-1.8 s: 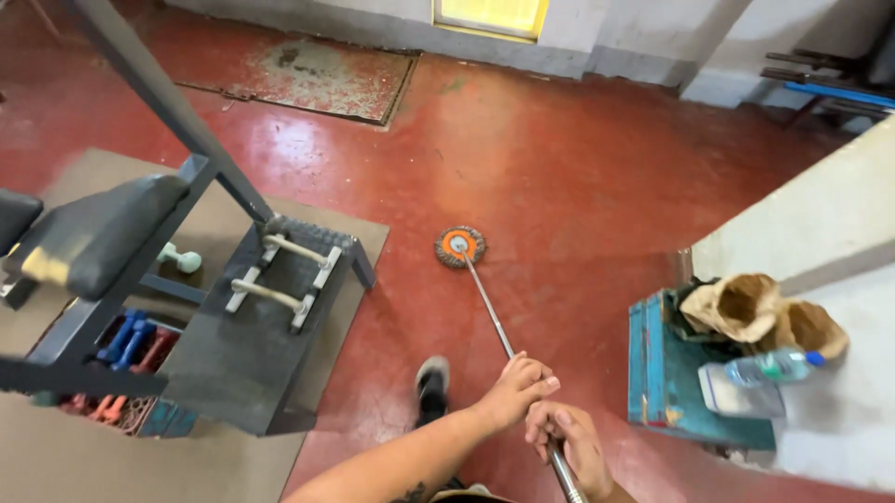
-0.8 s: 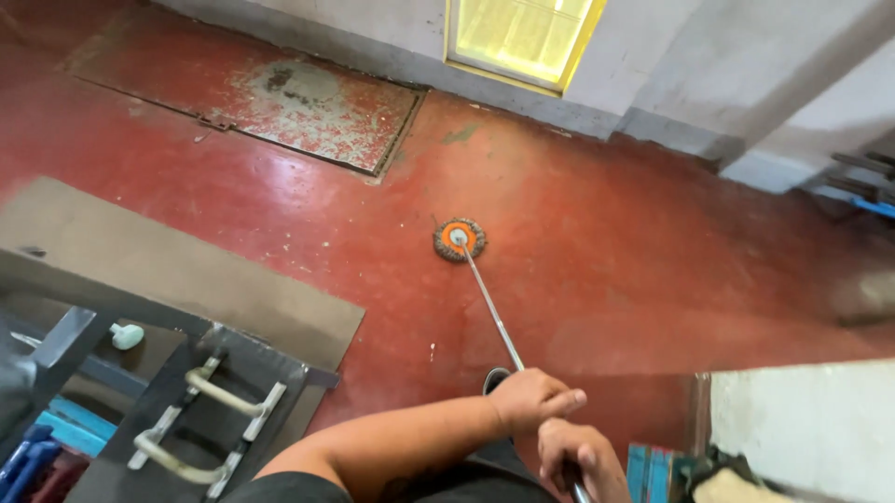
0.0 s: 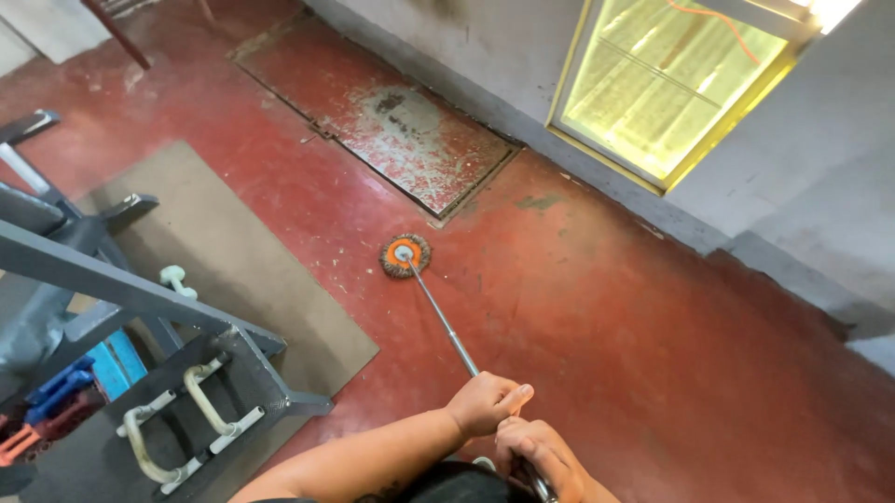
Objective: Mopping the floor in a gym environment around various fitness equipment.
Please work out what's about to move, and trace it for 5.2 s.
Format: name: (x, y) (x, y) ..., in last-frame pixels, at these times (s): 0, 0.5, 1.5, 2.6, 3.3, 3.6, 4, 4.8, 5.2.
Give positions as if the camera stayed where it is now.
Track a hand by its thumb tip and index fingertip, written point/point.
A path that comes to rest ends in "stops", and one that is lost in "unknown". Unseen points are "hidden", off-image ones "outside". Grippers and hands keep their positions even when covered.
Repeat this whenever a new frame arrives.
spin mop with orange round head and metal handle: (406, 256) (357, 159) (281, 24) outside outside outside outside outside outside
left hand: (529, 391)/(512, 415) (482, 259)/(475, 285) (395, 59)/(402, 83) outside outside outside outside outside outside
right hand: (520, 443)/(512, 473) (480, 278)/(478, 315) (395, 61)/(407, 81) unknown

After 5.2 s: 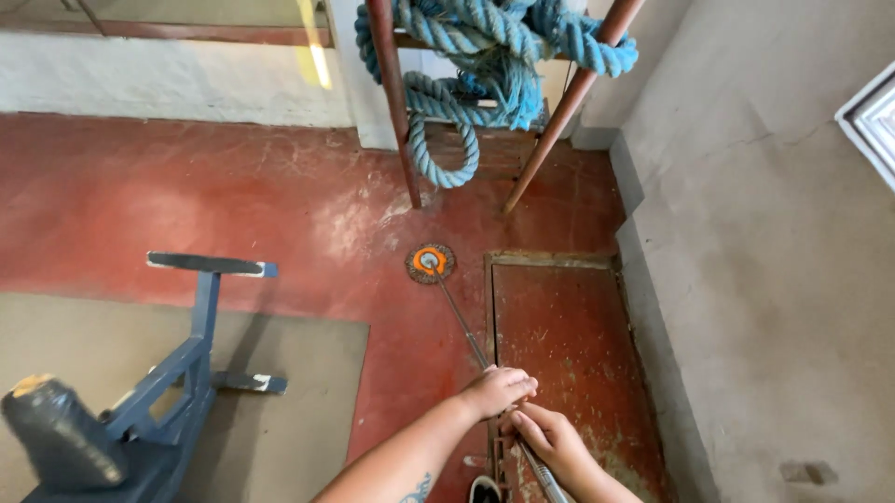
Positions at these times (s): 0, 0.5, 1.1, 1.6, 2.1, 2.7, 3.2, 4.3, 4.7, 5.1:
spin mop with orange round head and metal handle: (429, 263) (360, 397) (352, 413) outside outside (357, 482) outside outside outside outside
left hand: (533, 380)/(529, 395) outside outside outside outside outside outside outside outside outside
right hand: (516, 417)/(508, 429) outside outside outside outside outside outside outside unknown

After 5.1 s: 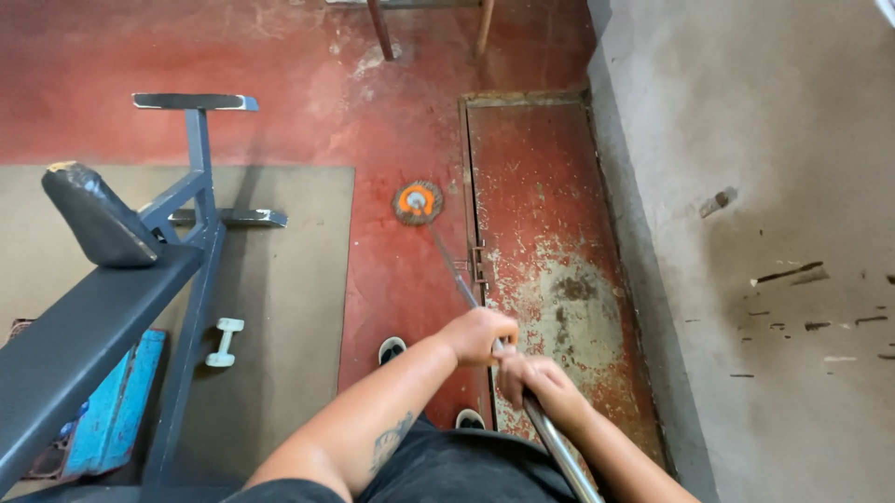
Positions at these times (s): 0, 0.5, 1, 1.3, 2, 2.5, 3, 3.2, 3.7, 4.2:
spin mop with orange round head and metal handle: (417, 203) (373, 225) (409, 269) (409, 264) (377, 309) (346, 414) outside outside outside outside
left hand: (509, 355)/(509, 345) (484, 345)/(482, 341) (554, 430)/(566, 412) (535, 405)/(539, 396) (499, 435)/(489, 430) outside outside outside outside outside
right hand: (525, 369)/(524, 409) (492, 379)/(499, 408) (617, 492)/outside (563, 454)/(566, 478) outside outside outside outside outside outside

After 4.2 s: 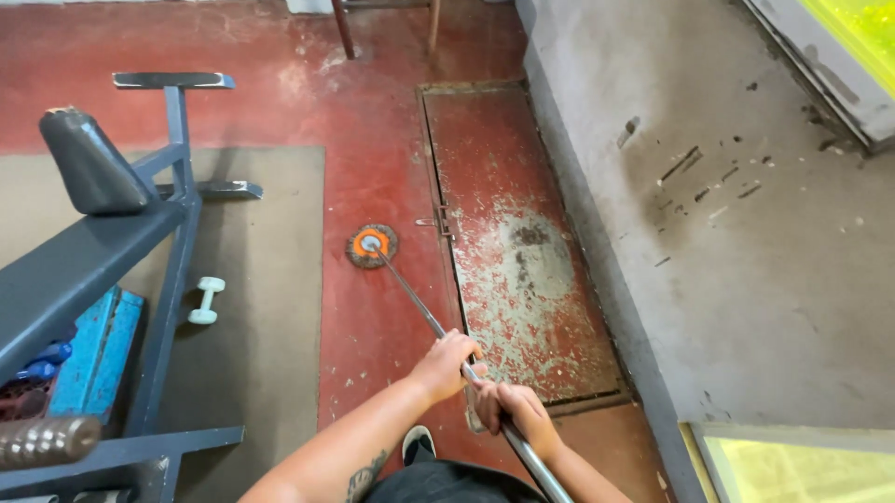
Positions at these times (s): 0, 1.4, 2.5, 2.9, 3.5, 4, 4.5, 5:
spin mop with orange round head and metal handle: (371, 245) (471, 415) (359, 426) (303, 411) (265, 470) outside outside outside
left hand: (487, 371)/(479, 362) outside outside outside outside outside outside outside
right hand: (506, 387)/(504, 429) outside outside outside outside outside outside outside

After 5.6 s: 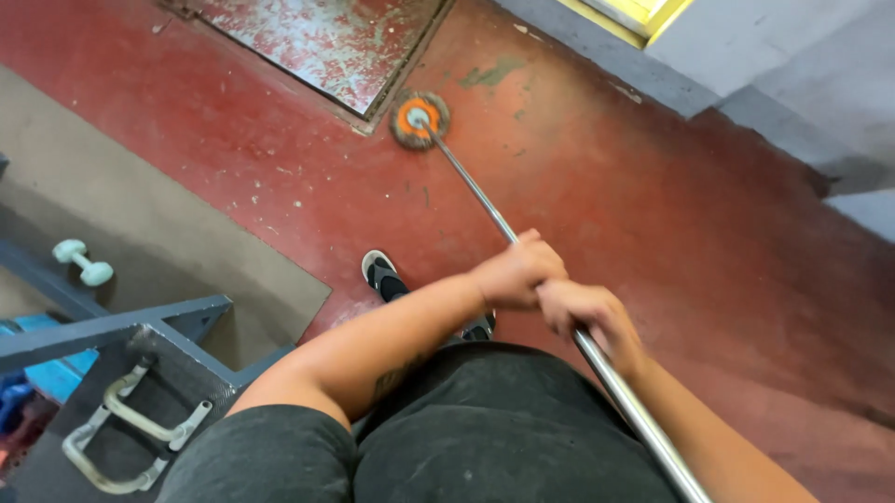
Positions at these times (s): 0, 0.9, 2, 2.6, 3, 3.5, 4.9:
spin mop with orange round head and metal handle: (418, 120) (494, 100) (469, 104) (420, 148) (358, 208) (289, 185) (323, 235)
left hand: (551, 301)/(559, 293) (571, 295)/(567, 283) (561, 281)/(557, 276) (536, 303)/(528, 286) (510, 342)/(497, 327) (456, 297)/(441, 287) (472, 368)/(466, 353)
right hand: (606, 309)/(576, 340) (605, 310)/(579, 336) (596, 287)/(576, 320) (583, 327)/(581, 357) (545, 378)/(561, 397) (470, 309)/(481, 341) (466, 422)/(466, 445)

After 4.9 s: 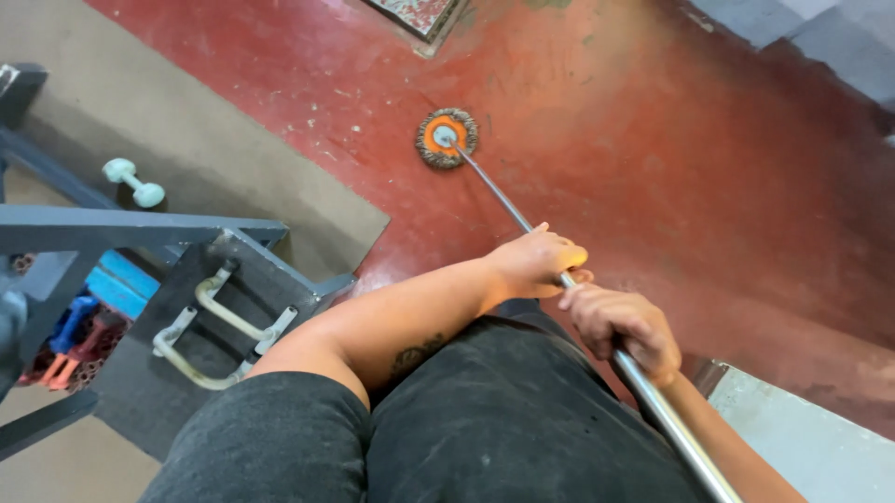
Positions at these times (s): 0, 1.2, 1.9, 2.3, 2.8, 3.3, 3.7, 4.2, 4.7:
spin mop with orange round head and metal handle: (446, 138) (525, 218) (571, 243) (511, 277) (465, 198) (503, 187) (542, 185) (692, 180) (747, 236)
left hand: (579, 289)/(573, 274) (609, 372)/(603, 363) (641, 368)/(627, 363) (609, 395)/(593, 388) (567, 312)/(552, 305) (609, 325)/(609, 319) (618, 358)/(607, 354) (683, 348)/(695, 335) (711, 425)/(725, 425)
right hand: (643, 314)/(614, 348) (682, 449)/(644, 459) (691, 440)/(672, 458) (668, 481)/(664, 496) (603, 366)/(594, 389) (718, 398)/(650, 410) (715, 452)/(649, 453) (758, 419)/(722, 421) outside

